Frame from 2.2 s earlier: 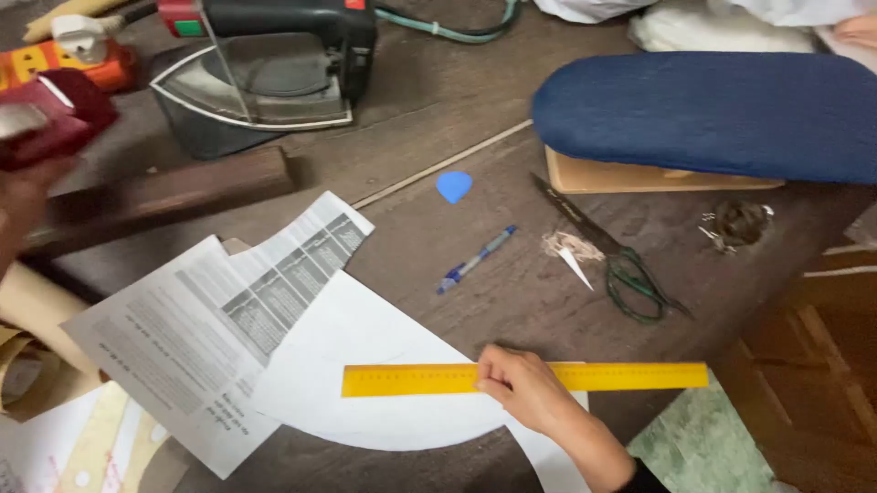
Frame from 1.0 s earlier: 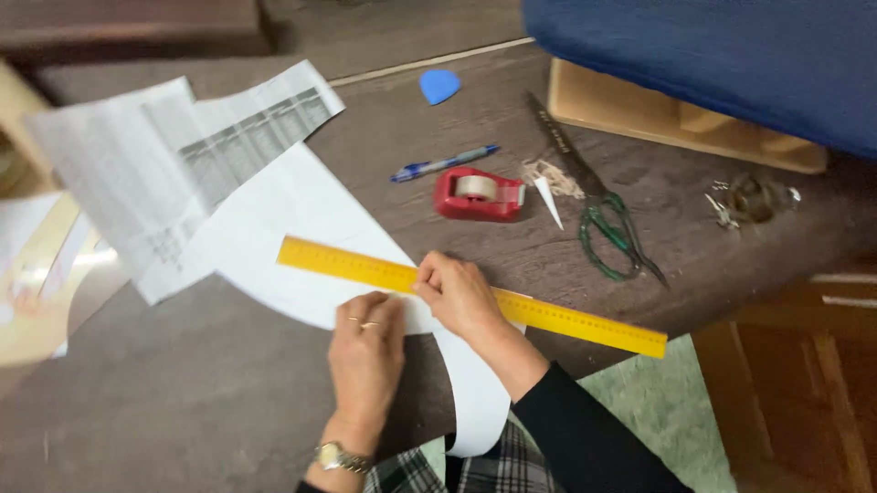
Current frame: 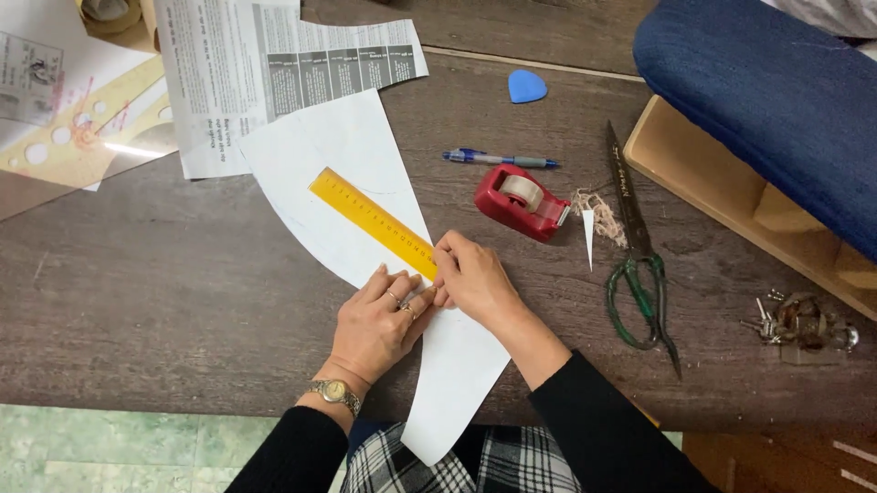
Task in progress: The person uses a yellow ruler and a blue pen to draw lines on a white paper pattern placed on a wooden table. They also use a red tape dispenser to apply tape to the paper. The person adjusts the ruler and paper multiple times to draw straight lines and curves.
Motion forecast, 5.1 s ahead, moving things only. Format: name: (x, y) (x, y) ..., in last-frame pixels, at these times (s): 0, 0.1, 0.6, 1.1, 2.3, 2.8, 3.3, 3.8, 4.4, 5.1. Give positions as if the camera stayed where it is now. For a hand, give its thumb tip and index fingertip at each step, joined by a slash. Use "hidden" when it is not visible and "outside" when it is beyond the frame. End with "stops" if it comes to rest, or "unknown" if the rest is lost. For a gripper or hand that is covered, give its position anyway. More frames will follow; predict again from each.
yellow ruler: (473, 294) (474, 294) (474, 296) (474, 298) (470, 298) (490, 278) (208, 156) (202, 164) (213, 173) (214, 174)
left hand: (434, 305)/(434, 294) (435, 307)/(433, 295) (432, 312)/(424, 297) (426, 313)/(424, 291) (432, 305)/(421, 288) (431, 308)/(427, 295) (427, 313)/(417, 307) (429, 312)/(419, 305) (425, 309)/(422, 295) (430, 313)/(426, 296)
right hand: (436, 253)/(432, 273) (436, 252)/(432, 274) (438, 254)/(433, 274) (441, 259)/(431, 272) (543, 374)/(558, 356) (564, 345)/(567, 344) (346, 223)/(336, 206) (334, 207)/(322, 193) (577, 190)/(572, 183) (439, 259)/(423, 247)

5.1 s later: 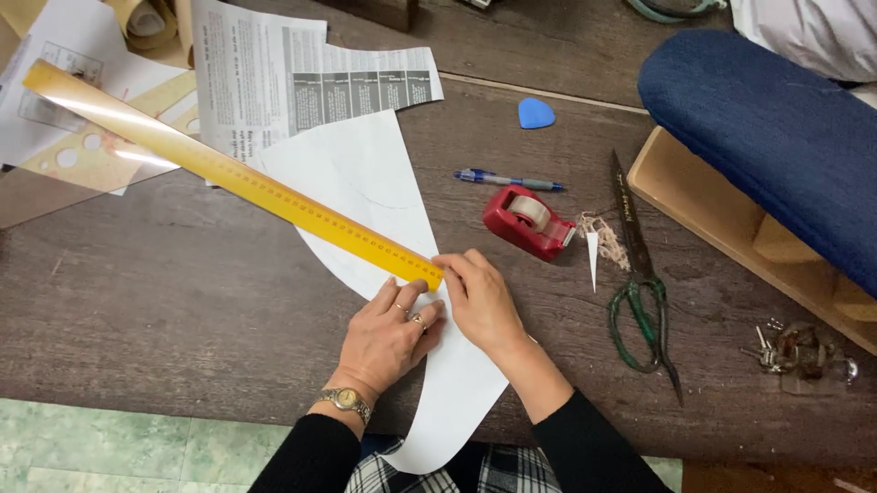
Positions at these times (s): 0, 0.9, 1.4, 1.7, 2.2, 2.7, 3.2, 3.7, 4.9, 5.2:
red tape dispenser: (529, 223) (529, 223) (529, 223) (529, 223) (529, 223) (529, 223) (529, 223) (531, 224) (492, 245) (492, 243)
left hand: (439, 325)/(436, 308) (436, 323)/(433, 313) (439, 321)/(428, 304) (439, 321)/(427, 303) (431, 310)/(432, 292) (422, 286)/(429, 280) (421, 283)/(426, 279) (421, 287)/(424, 281) (428, 290)/(443, 221) (463, 270)/(453, 213)
right hand: (450, 272)/(435, 259) (455, 311)/(437, 288) (451, 316)/(439, 296) (452, 314)/(439, 295) (453, 311)/(441, 292) (454, 312)/(438, 292) (577, 224)/(572, 227) (553, 231)/(555, 227) (512, 236)/(518, 242) (511, 240)/(517, 242)

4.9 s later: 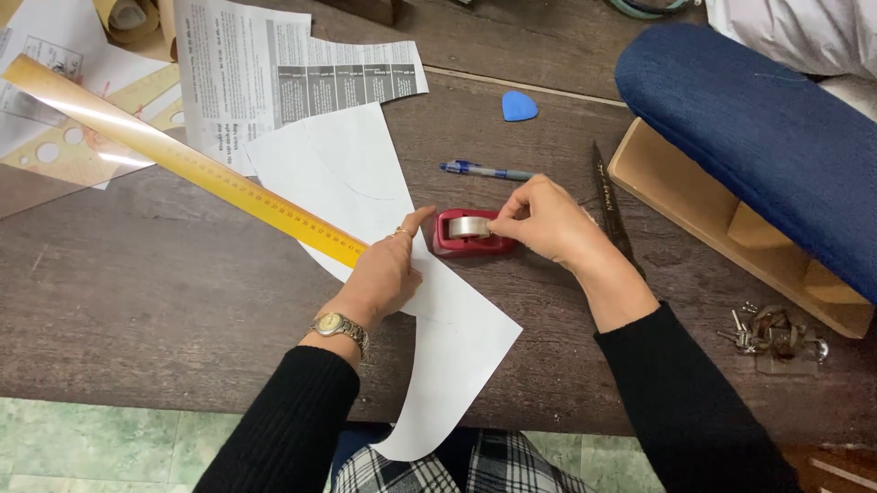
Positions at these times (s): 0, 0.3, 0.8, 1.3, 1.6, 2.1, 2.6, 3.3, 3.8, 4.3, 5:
yellow ruler: (215, 177) (215, 177) (215, 177) (215, 177) (215, 177) (215, 177) (215, 177) (215, 177) (220, 178) (220, 180) (232, 184)
red tape dispenser: (474, 233) (474, 231) (477, 232) (480, 232) (481, 231) (480, 232) (480, 231) (481, 229) (501, 205) stops
strip of clear tape: hidden hidden hidden hidden (509, 222) (535, 228) (535, 228) (499, 185) (481, 187) (467, 257) hidden
left hand: (412, 280)/(427, 211) (447, 259)/(436, 203) (461, 257)/(439, 207) (472, 247)/(441, 214) (475, 244)/(443, 213) (475, 245)/(441, 214) (474, 245)/(442, 214) (474, 250)/(440, 212) (405, 284)/(412, 264) (401, 275)/(410, 264) (410, 263)/(420, 255)
right hand: (494, 224)/(500, 230) (493, 228)/(499, 230) (498, 229)/(500, 224) (497, 233)/(504, 233) (516, 222)/(520, 221) (547, 226)/(553, 226) (542, 228)/(556, 227) (528, 225)/(517, 205) (494, 205)/(487, 193) (506, 282)/(473, 284) (478, 292)/(449, 299)

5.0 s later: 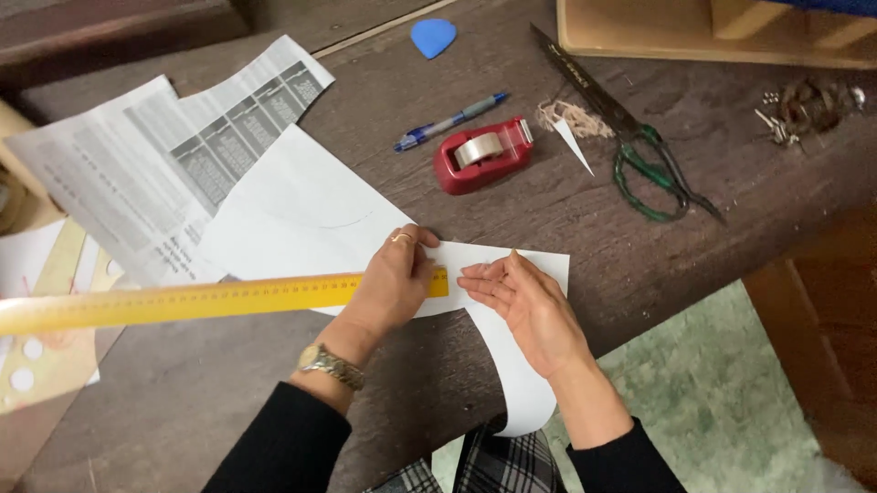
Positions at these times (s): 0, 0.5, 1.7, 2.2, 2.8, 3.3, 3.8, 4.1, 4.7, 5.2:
yellow ruler: (212, 300) (221, 296) (238, 294) stops
left hand: (427, 261)/(432, 248) (447, 254)/(441, 257) (450, 257)/(441, 258) (452, 255)/(443, 256) (452, 257)/(444, 258) (454, 258)/(443, 259) (453, 260)/(444, 259) (455, 262)/(444, 261) (457, 264)/(443, 262) (457, 264)/(440, 269)
right hand: (512, 253)/(488, 276) (507, 255)/(479, 277) (493, 277)/(488, 279) (497, 271)/(495, 270) (492, 284)/(508, 276) (494, 282)/(506, 282) stops

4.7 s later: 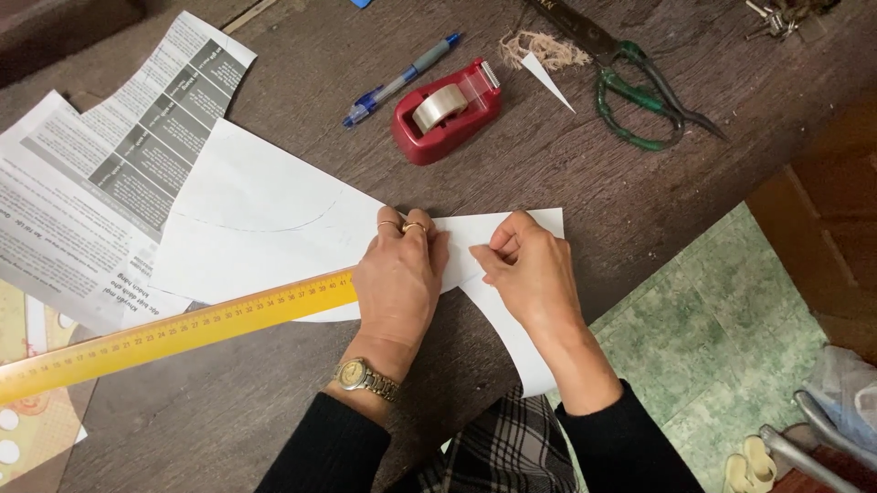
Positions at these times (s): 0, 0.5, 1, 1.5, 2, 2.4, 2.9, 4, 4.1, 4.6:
yellow ruler: (208, 325) (207, 324) (203, 322) (205, 322) (203, 322) (209, 322) (203, 321) (143, 350) (143, 350) (156, 350)
left hand: (438, 238)/(423, 239) (438, 238)/(421, 247) (438, 236)/(416, 247) (469, 238)/(412, 228) (464, 241)/(411, 227) (468, 243)/(411, 229) (424, 218)/(400, 214) (382, 360)/(367, 347) (385, 360)/(364, 347) (365, 350)/(324, 351)
right hand: (481, 252)/(494, 254) (480, 251)/(493, 251) (478, 251)/(491, 251) (480, 248)/(493, 248) (494, 249)/(515, 250) (489, 257)/(521, 256) (491, 260)/(519, 262) (561, 192)/(573, 210) (565, 180)/(575, 197) (433, 235)/(436, 238)

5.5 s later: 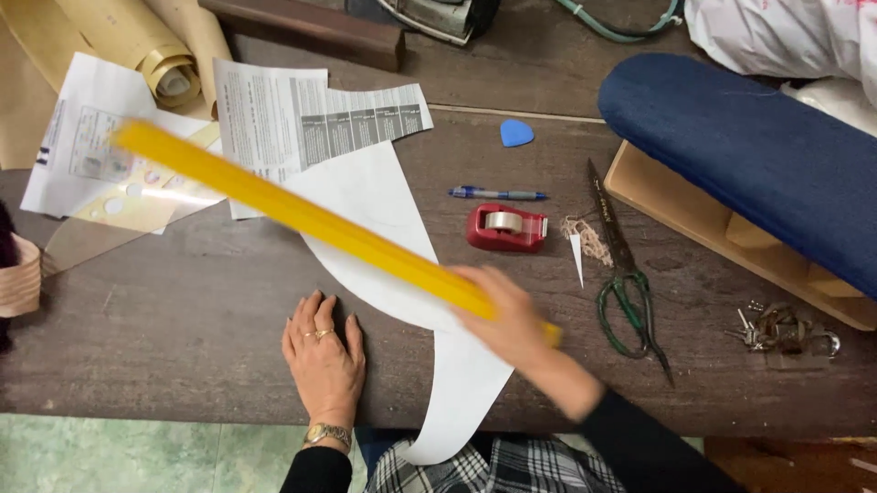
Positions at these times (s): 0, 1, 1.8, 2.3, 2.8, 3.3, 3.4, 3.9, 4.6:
yellow ruler: (336, 231) (505, 385) (499, 386) (499, 388) (495, 382) (505, 347) (504, 331) (563, 276) (539, 302)
white paper pattern: (408, 281) (408, 281) (408, 281) (408, 281) (408, 281) (408, 281) (408, 281) (423, 285) (426, 290)
left hand: (350, 319)/(332, 299) (362, 322)/(342, 300) (364, 322)/(340, 294) (363, 322)/(339, 296) (346, 327)/(324, 302) (338, 338)/(311, 326) (352, 319)/(319, 309) (368, 247)/(331, 247) (345, 247)/(343, 253)
right hand: (452, 311)/(450, 270) (577, 433)/(581, 396) (567, 440)/(576, 403) (564, 439)/(572, 406) (576, 440)/(571, 406) (596, 406)/(579, 397) (609, 404)/(587, 380) (631, 385)/(626, 363) (623, 387)/(615, 362)

